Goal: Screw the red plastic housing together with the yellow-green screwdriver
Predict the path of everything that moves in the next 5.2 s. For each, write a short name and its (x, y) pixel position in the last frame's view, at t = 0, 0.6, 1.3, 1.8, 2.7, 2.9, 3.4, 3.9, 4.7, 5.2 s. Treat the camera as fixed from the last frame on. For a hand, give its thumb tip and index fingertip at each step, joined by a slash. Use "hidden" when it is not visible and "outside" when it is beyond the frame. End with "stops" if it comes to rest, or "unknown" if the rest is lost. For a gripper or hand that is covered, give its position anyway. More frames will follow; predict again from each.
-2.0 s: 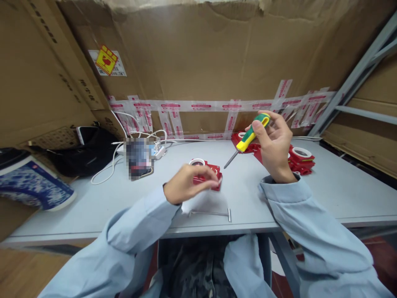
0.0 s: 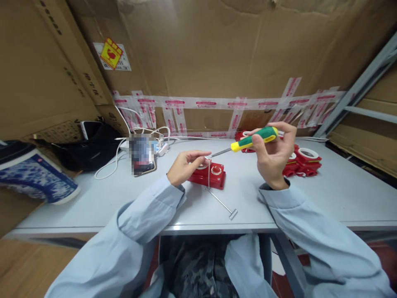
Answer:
yellow-green screwdriver: (246, 142) (247, 142) (237, 155) (237, 159) (233, 162) (233, 162) (233, 162) (230, 165) stops
red plastic housing with white ring: (208, 174) (198, 166) (197, 168) (199, 165) (194, 164) (194, 164) (194, 164) stops
left hand: (208, 156)/(211, 153) (203, 162)/(201, 152) (203, 166)/(205, 154) (197, 174)/(205, 152) (200, 172)/(198, 153) (200, 172)/(198, 153) (200, 172)/(198, 153) (201, 172)/(199, 153) (198, 172)/(204, 172) (199, 172)/(203, 172)
right hand: (253, 138)/(272, 127) (256, 130)/(266, 125) (242, 144)/(248, 144) (240, 149)/(248, 149) (238, 153)/(246, 154) (237, 154)/(245, 154) (238, 154)/(245, 155) (233, 160)/(240, 161) (234, 165)/(240, 163) (233, 164)/(240, 166)

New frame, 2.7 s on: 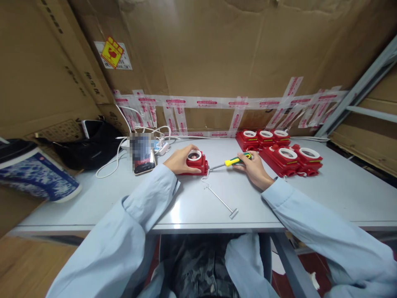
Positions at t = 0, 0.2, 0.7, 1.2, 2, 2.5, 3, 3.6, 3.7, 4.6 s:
yellow-green screwdriver: (234, 161) (233, 161) (233, 162) (231, 165) (230, 165) (230, 167) stops
left hand: (201, 171)/(199, 152) (201, 171)/(199, 152) (201, 171)/(199, 152) (201, 172)/(199, 152) (199, 171)/(205, 172) stops
right hand: (238, 153)/(246, 153) (238, 154)/(245, 154) (238, 154)/(246, 154) (234, 159)/(241, 160) (235, 164)/(240, 162) (234, 163)/(241, 165) (235, 161)/(241, 167) (234, 163)/(241, 166) (234, 160)/(242, 168) (233, 163)/(241, 169)

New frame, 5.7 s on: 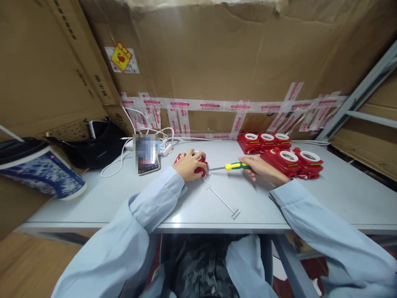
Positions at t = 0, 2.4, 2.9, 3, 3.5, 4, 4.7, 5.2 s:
yellow-green screwdriver: (233, 166) (238, 166) (237, 166) (238, 166) (238, 167) (237, 166) (244, 168) (243, 169)
red plastic housing with white ring: (194, 164) (208, 173) (208, 173) (208, 173) (208, 173) (207, 174) (204, 173) (203, 173)
right hand: (237, 160)/(243, 165) (240, 172)/(243, 170) (240, 172)/(243, 170) (240, 172)/(243, 170) (244, 173)/(246, 172) (245, 173)/(245, 170) (251, 160)/(254, 165) (250, 161)/(251, 165)

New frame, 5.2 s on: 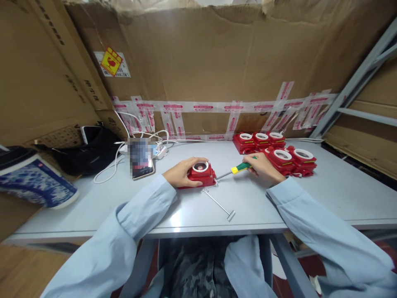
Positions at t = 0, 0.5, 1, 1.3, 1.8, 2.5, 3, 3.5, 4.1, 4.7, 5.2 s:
yellow-green screwdriver: (238, 169) (238, 170) (238, 167) (238, 166) (238, 167) (237, 170) (238, 170) (239, 172) (237, 177) (238, 177) (241, 177)
right hand: (244, 161)/(246, 165) (244, 163)/(246, 166) (246, 160)/(246, 163) (245, 160)/(246, 162) (246, 160)/(246, 163) (240, 164)/(246, 171) (240, 172)/(241, 169) (240, 177)/(240, 172) (237, 180)/(237, 176) (236, 184)/(236, 181) (240, 185)/(239, 182)

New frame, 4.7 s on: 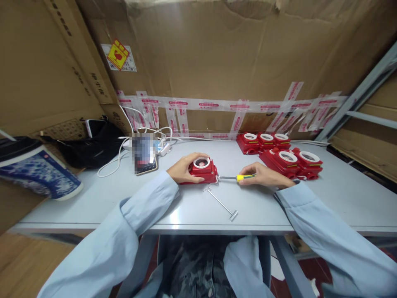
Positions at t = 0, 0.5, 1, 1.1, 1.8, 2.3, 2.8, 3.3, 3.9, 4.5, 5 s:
yellow-green screwdriver: (241, 177) (245, 177) (242, 189) (243, 189) (243, 176) (239, 148) (241, 150) (237, 151) (228, 153) (228, 153) (223, 158)
red plastic housing with white ring: (200, 171) (199, 170) (197, 169) (197, 169) (197, 169) (202, 170) (212, 176) stops
small metal T-shaped tool with white cord: (222, 204) (222, 204) (224, 206) (224, 206) (223, 214) stops
left hand: (202, 179)/(209, 159) (202, 179)/(208, 159) (220, 204)/(223, 196) (219, 204)/(219, 202) (217, 215)/(213, 208) (210, 179)/(208, 153) (219, 184)/(218, 162) stops
right hand: (240, 184)/(239, 181) (244, 185)/(243, 183) (245, 197)/(242, 193) (245, 197)/(242, 193) (243, 182)/(241, 180) (238, 152)/(238, 147) (235, 137)/(239, 139) (229, 141)/(235, 142) (219, 141)/(226, 143) (217, 139)/(231, 142) (220, 150)/(219, 149)

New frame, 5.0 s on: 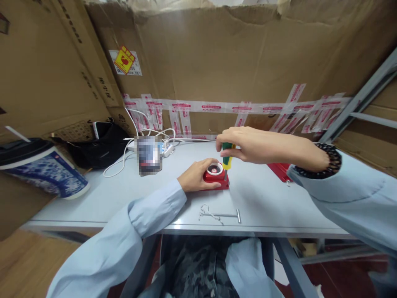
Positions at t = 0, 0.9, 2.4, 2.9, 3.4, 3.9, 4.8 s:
yellow-green screwdriver: (227, 160) (231, 158) (234, 160) (235, 156) stops
right hand: (223, 152)/(222, 151) (228, 150)/(221, 144) (225, 153)/(220, 133) (229, 150)/(225, 134) (231, 155)/(224, 136) (230, 152)/(229, 139) (230, 152)/(229, 138)

